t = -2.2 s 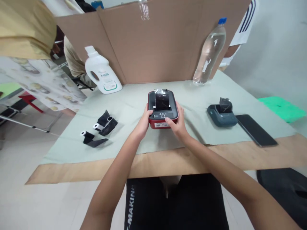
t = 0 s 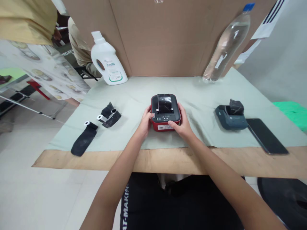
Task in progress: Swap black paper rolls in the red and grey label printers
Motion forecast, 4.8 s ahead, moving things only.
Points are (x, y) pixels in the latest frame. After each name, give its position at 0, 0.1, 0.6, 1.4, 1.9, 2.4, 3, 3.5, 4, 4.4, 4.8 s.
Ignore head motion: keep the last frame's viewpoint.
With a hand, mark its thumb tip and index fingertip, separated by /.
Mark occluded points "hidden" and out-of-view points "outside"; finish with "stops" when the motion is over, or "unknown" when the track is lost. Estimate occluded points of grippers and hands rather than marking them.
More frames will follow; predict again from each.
black paper roll with scuffed tail: (165, 103) (165, 103) (164, 98) (165, 112) (162, 110) (76, 102) (92, 127) (94, 130) stops
white roll with black paper tail: (103, 116) (103, 116) (103, 116) (103, 116) (103, 116) (103, 116) (103, 116) (103, 116) (103, 116) (103, 115) (102, 109)
left hand: (155, 114)/(154, 105) (155, 114)/(154, 105) (155, 114)/(154, 106) (164, 108)/(167, 107) (161, 108)/(167, 102) (80, 111)/(75, 110) (98, 125)/(93, 123) unknown

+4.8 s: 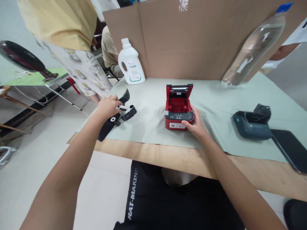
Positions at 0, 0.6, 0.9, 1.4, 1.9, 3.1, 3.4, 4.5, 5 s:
red label printer: (179, 113) (176, 110) (176, 110) (176, 110) (176, 110) (176, 110) (173, 112) (188, 107) (245, 81)
white roll with black paper tail: (122, 105) (173, 119) (177, 118) (174, 116) (179, 109) (177, 113) (177, 113) (185, 109) (235, 82)
left hand: (119, 109)/(121, 106) (167, 122)/(169, 122) (171, 112)/(171, 106) (177, 110)/(174, 109) (157, 106)/(158, 106) (161, 111)/(163, 111) (160, 110)/(163, 110) (187, 123)/(175, 96) unknown
right hand: (181, 121)/(188, 104) (166, 125)/(166, 112) (181, 125)/(172, 107) (178, 124)/(173, 112) (180, 106)/(178, 107) (183, 84)/(180, 86) (183, 97)/(180, 105) (188, 123)/(191, 102) (235, 98)/(233, 88)

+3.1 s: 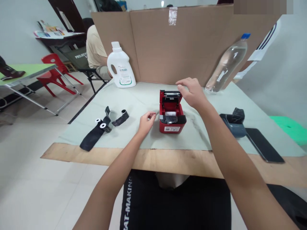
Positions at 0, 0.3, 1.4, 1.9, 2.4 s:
red label printer: (171, 118) (172, 117) (185, 112) (226, 89) (223, 93)
white roll with black paper tail: (171, 116) (171, 116) (178, 113) (216, 90) (214, 94)
left hand: (155, 115)/(157, 116) (154, 115)/(157, 114) (181, 127)/(168, 101) unknown
right hand: (175, 90)/(173, 92) (176, 102)/(173, 110) (182, 126)/(183, 106) (217, 103)/(215, 95) (220, 102)/(220, 94)

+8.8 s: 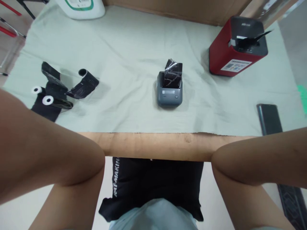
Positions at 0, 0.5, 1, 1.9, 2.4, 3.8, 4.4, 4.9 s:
black paper roll with short tail: (173, 74) (173, 74) (173, 74) (173, 74) (173, 74) (173, 74) (173, 74) (174, 90)

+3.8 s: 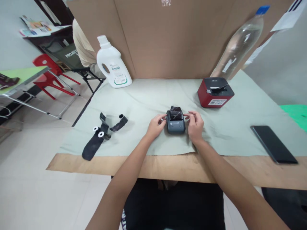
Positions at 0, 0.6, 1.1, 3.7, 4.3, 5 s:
grey label printer: (176, 123) (177, 124) (176, 122) hidden (181, 119) (181, 119)
black paper roll with short tail: (176, 114) (176, 114) (176, 122) (129, 107) (135, 108) (134, 113)
left hand: (165, 120)/(168, 116) (164, 123)/(170, 112) (165, 123)/(175, 125) unknown
right hand: (191, 114)/(188, 112) (184, 112)/(181, 109) (186, 110)/(182, 112) (130, 105)/(131, 102) (133, 102)/(135, 100) (134, 113)/(128, 111)

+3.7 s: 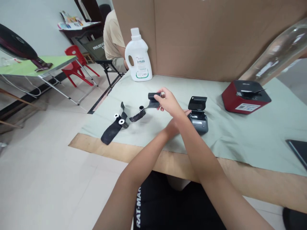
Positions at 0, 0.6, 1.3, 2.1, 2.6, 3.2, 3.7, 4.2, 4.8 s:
black paper roll with scuffed tail: (124, 123) (124, 123) (124, 123) (124, 123) (122, 117) (208, 109) (199, 109) (198, 110) (199, 124)
black paper roll with short tail: (154, 99) (159, 101) (155, 107) (152, 109) stops
right hand: (155, 97)/(156, 95) (159, 95)/(160, 93) (155, 107)/(150, 103) (150, 106)/(147, 98) (120, 123)/(119, 120) (206, 115)/(214, 111) (202, 117)/(202, 115) (203, 116)/(201, 114) (216, 109)/(211, 97)

